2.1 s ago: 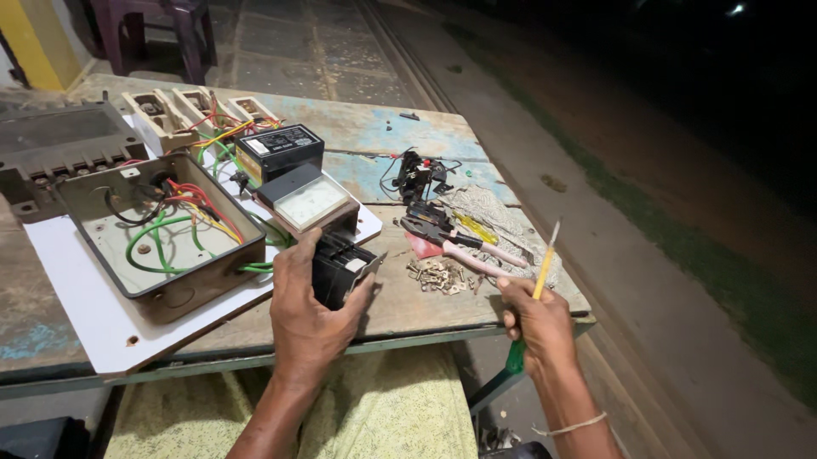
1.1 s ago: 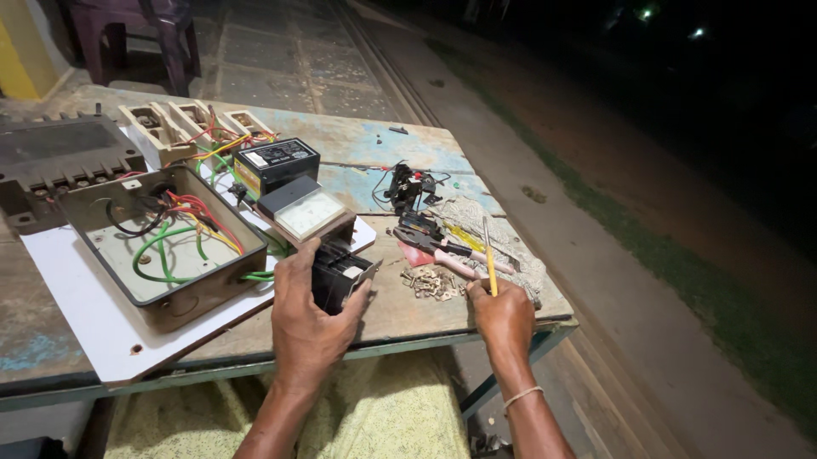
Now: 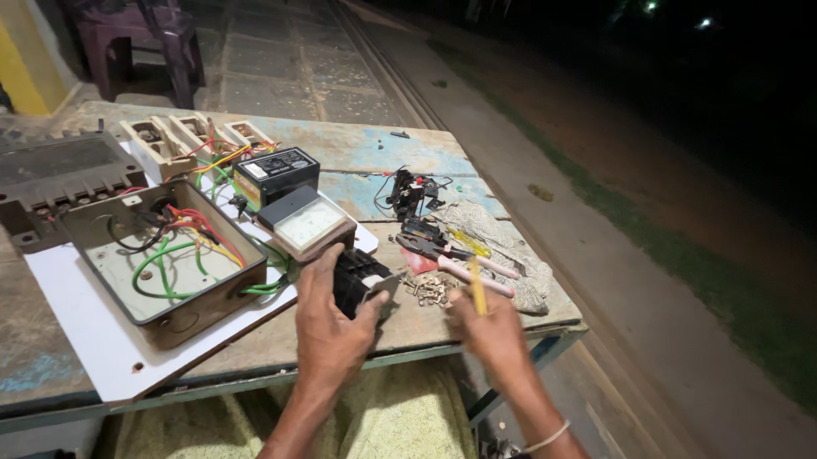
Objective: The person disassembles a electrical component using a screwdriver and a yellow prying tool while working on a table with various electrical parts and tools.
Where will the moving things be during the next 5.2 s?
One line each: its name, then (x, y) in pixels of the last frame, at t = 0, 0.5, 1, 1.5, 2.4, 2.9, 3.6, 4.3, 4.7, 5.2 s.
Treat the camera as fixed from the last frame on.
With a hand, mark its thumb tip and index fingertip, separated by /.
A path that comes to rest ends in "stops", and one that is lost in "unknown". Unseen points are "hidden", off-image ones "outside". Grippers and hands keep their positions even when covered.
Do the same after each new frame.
black contactor with metal base plate: (364, 283) (381, 277) (375, 280) (372, 280) (374, 278) (376, 275) (385, 273) (372, 270) (372, 275) (371, 281)
yellow screwdriver with green handle: (480, 300) (493, 290) (495, 296) (496, 298) (456, 233) (437, 238) (440, 267) (415, 256) (426, 258) (440, 287)
left hand: (383, 297)/(340, 243) (395, 304)/(357, 243) (388, 309)/(347, 249) (382, 306)/(343, 251) (391, 304)/(357, 248) (385, 304)/(346, 224) (397, 296)/(378, 239) (382, 303)/(352, 234) (382, 309)/(354, 235) (379, 293)/(345, 245)
right hand: (453, 294)/(449, 309) (472, 299)/(473, 295) (472, 308)/(481, 306) (488, 308)/(488, 312) (433, 232)/(438, 230) (433, 226)/(419, 235) (442, 277)/(420, 266) (401, 277)/(404, 249) (415, 275)/(413, 262) (433, 300)/(422, 295)

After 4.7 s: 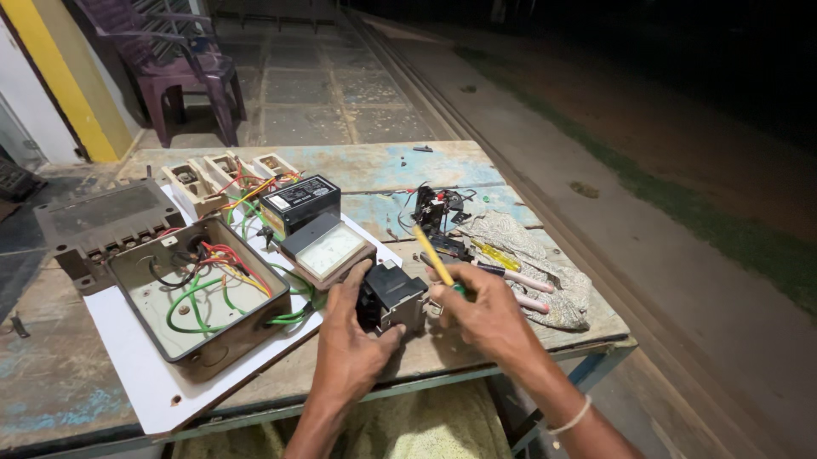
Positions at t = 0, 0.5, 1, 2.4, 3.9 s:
yellow screwdriver with green handle: (446, 277) (462, 306) (463, 324) (477, 352) (494, 351)
left hand: (404, 333)/(371, 260) (398, 317)/(363, 270) (397, 318)/(355, 268) (397, 304)/(355, 271) (407, 309)/(355, 279)
right hand: (436, 295)/(433, 281) (456, 321)/(445, 315) (466, 341)/(458, 322) (490, 371)/(486, 347) (518, 363)/(507, 336)

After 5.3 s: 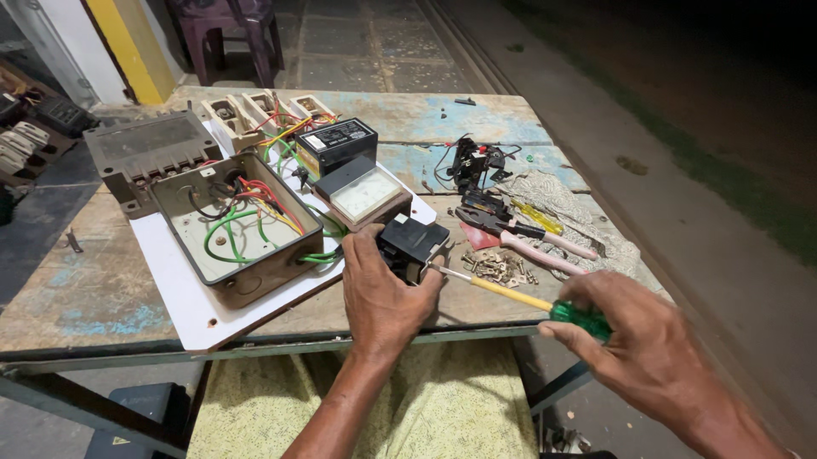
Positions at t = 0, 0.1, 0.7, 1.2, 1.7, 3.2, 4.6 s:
yellow screwdriver with green handle: (527, 300) (526, 299) (524, 304) (522, 300) (525, 301) (521, 303) (459, 256)
right hand: (546, 324)/(557, 294) (554, 317)/(556, 297) (556, 312)/(565, 319) (545, 323)/(556, 298) (544, 326)/(558, 301) (534, 335)/(546, 311) (431, 265)/(435, 278)

